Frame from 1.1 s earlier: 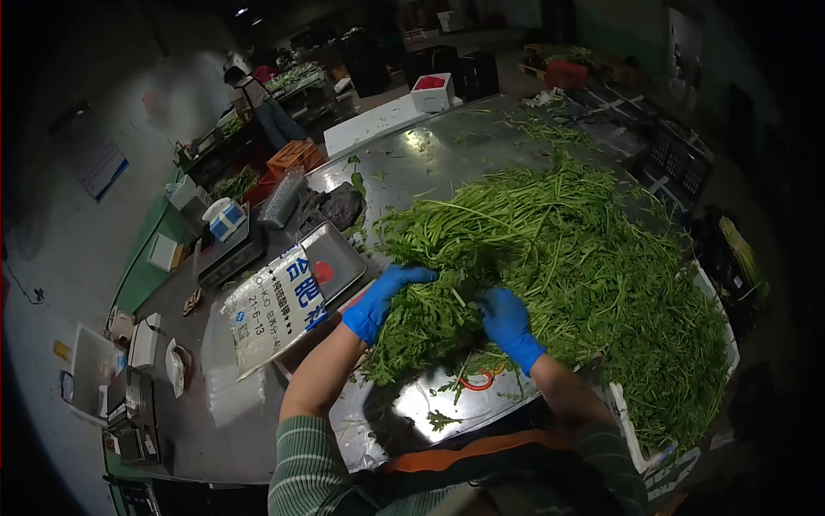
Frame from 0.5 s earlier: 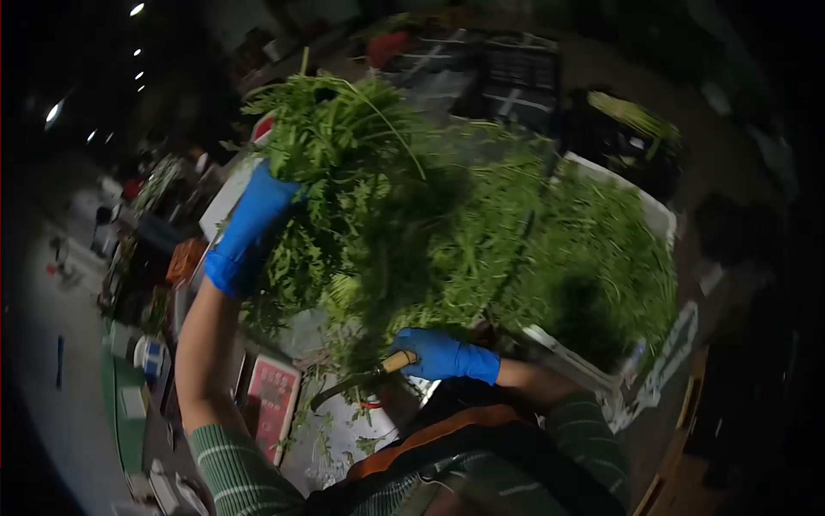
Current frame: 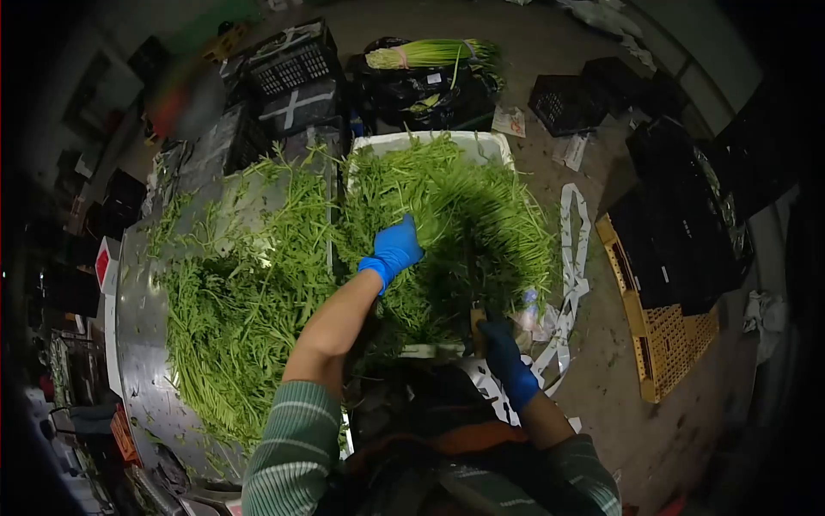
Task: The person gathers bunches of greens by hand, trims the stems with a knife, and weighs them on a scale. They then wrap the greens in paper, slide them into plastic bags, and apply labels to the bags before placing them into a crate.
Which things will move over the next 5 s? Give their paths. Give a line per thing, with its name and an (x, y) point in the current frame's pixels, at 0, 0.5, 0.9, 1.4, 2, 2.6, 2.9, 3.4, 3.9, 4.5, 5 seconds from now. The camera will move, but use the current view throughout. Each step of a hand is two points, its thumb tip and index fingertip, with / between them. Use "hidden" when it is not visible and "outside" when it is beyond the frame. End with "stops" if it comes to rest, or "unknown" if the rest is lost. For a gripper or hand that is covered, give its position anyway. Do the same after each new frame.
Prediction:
bunch of leafy greens: (436, 245) (423, 248) (422, 240) (354, 220) (333, 280) (399, 269) (387, 250) (294, 306) (267, 252) (326, 285) (316, 321)
wooden-handled knife: (476, 303) (444, 261) (441, 262) (447, 301) hidden hidden (429, 350) stops
left hand: (419, 247)/(398, 213) (417, 268)/(398, 252) (406, 261)/(399, 253) (346, 190)/(346, 177) (309, 261)/(326, 236) (289, 397)/(264, 379) (238, 406)/(220, 383) (251, 353)/(246, 328) (274, 336)/(289, 306) (243, 317)/(256, 309) (301, 349)/(288, 333)
right hand: (473, 327)/(469, 311) (448, 278)/(455, 266) (439, 274)/(449, 268) (442, 303)/(452, 306) (331, 314)/(319, 273) (419, 242)/(409, 225) (408, 236)/(407, 234) (328, 242)/(302, 219) (333, 216)/(263, 179) (373, 234)/(335, 225) (346, 264)/(315, 256)

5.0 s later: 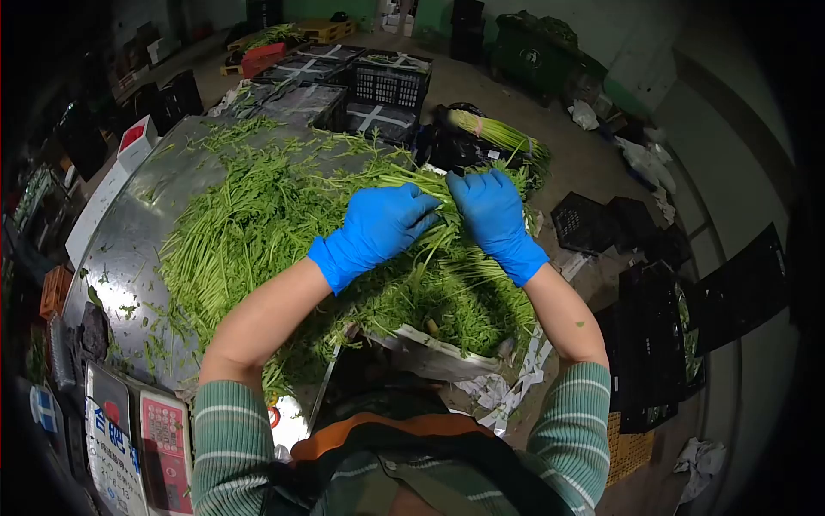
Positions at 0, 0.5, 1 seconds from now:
bunch of leafy greens: (441, 206) (515, 264) (379, 233)
left hand: (430, 212)/(429, 198) (396, 252)/(392, 244) (382, 235)/(389, 227)
right hand: (470, 189)/(461, 173) (508, 242)/(507, 238) (413, 265)/(411, 227)

